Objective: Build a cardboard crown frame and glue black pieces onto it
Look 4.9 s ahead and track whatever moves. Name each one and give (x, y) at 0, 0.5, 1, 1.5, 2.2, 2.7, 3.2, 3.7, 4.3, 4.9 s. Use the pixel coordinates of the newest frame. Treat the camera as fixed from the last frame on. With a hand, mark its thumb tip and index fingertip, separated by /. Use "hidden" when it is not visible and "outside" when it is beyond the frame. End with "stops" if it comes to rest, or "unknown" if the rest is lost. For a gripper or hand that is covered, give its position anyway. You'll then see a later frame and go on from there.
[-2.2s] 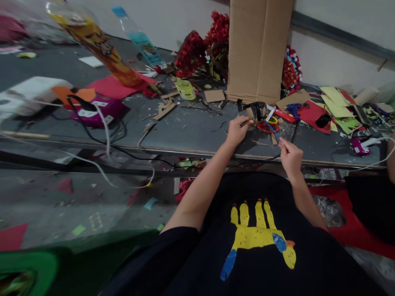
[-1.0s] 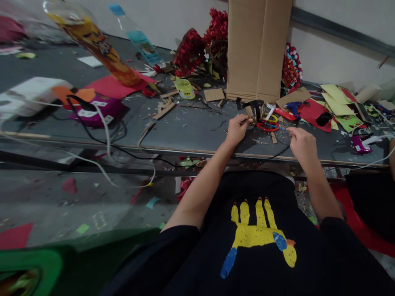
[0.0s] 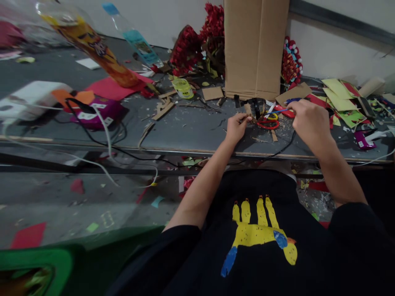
thin blue paintbrush: (282, 110) (278, 114) (278, 112) (278, 111) (270, 102) (268, 107) (267, 104) (265, 106) (263, 107) (261, 109)
right hand: (299, 110)/(287, 108) (293, 114)/(283, 113) (293, 113)/(284, 110) (294, 114)/(285, 112) (275, 101)/(268, 96) (270, 101)/(265, 98) (275, 96)/(264, 95) (269, 98)/(261, 100) (259, 103)/(246, 109) (263, 100)/(251, 104)

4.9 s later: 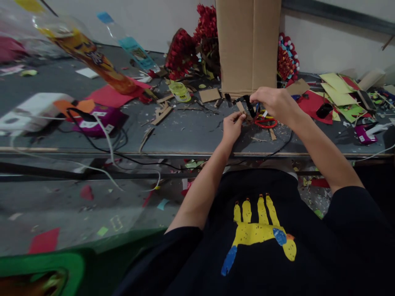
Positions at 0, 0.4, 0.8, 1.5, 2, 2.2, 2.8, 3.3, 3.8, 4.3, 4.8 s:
thin blue paintbrush: (257, 108) (258, 102) (259, 102) (256, 103) (259, 95) (258, 103) (260, 98) (258, 88) (259, 91) (256, 86) (253, 76)
right hand: (258, 99)/(247, 104) (260, 93)/(251, 98) (262, 93)/(254, 96) (257, 95)/(248, 99) (261, 86)/(250, 90) (259, 94)/(252, 99) (261, 88)/(253, 91) (258, 76)/(250, 78) (257, 76)/(251, 81) (251, 71)/(248, 78) (249, 55)/(244, 61)

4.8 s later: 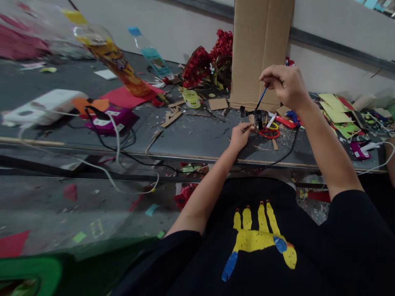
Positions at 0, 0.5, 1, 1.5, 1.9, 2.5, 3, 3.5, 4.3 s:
thin blue paintbrush: (264, 94) (265, 95) (269, 102) (272, 103) (270, 93) (272, 92) (271, 97) (267, 108) (267, 109)
right hand: (262, 78)/(257, 82) (266, 79)/(261, 84) (270, 89)/(264, 93) (273, 89)/(269, 92) (281, 77)/(273, 82) (281, 77)/(274, 83) (277, 82)/(271, 86) (267, 96)/(262, 100) (263, 93)/(260, 99)

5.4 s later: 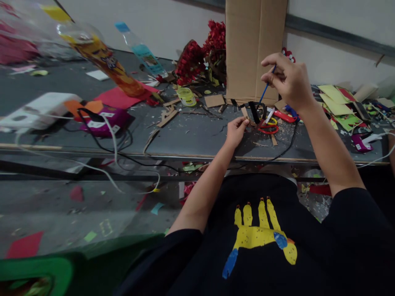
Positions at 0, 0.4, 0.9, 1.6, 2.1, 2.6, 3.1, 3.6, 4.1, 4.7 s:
thin blue paintbrush: (267, 86) (262, 97) (259, 92) (259, 92) (261, 101) (260, 104) (260, 94) (260, 80) (258, 101) (257, 86)
right hand: (259, 77)/(255, 72) (252, 87)/(254, 88) (255, 76)/(253, 81) (255, 75)/(253, 80) (253, 90)/(254, 89) (252, 95)/(253, 94) (251, 79)/(251, 80) (252, 60)/(252, 67) (247, 92)/(248, 92) (246, 68)/(248, 72)

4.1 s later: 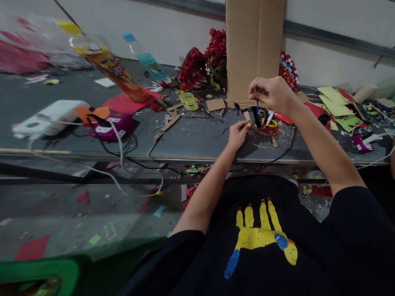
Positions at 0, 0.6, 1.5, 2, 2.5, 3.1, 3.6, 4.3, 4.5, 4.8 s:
thin blue paintbrush: (257, 104) (256, 90) (261, 90) (268, 75) (271, 92) (278, 85) (280, 84) (274, 91) (275, 89) (277, 89)
left hand: (251, 124)/(251, 128) (251, 125)/(251, 128) (250, 123)/(250, 127) (244, 118)/(245, 123) (244, 117)/(243, 124) (246, 118)/(245, 125) stops
right hand: (247, 96)/(248, 96) (246, 74)/(247, 77) (252, 74)/(254, 75) (276, 45)/(278, 49) (267, 69)/(272, 73) (277, 63)/(283, 67) (285, 55)/(291, 62) (269, 70)/(276, 74) (270, 67)/(278, 71) (274, 64)/(282, 69)

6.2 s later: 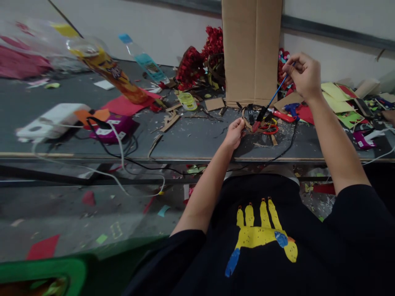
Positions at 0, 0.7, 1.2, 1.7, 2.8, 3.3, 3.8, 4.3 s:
thin blue paintbrush: (281, 86) (278, 90) (279, 89) (284, 85) (282, 86) (285, 92) (285, 95) (293, 94)
right hand: (280, 63)/(286, 68) (284, 70)/(284, 72) (281, 69)/(284, 71) (289, 60)/(293, 65) (288, 62)/(292, 65) (299, 70)/(300, 71) (297, 83)/(295, 80) (309, 78)/(309, 80)

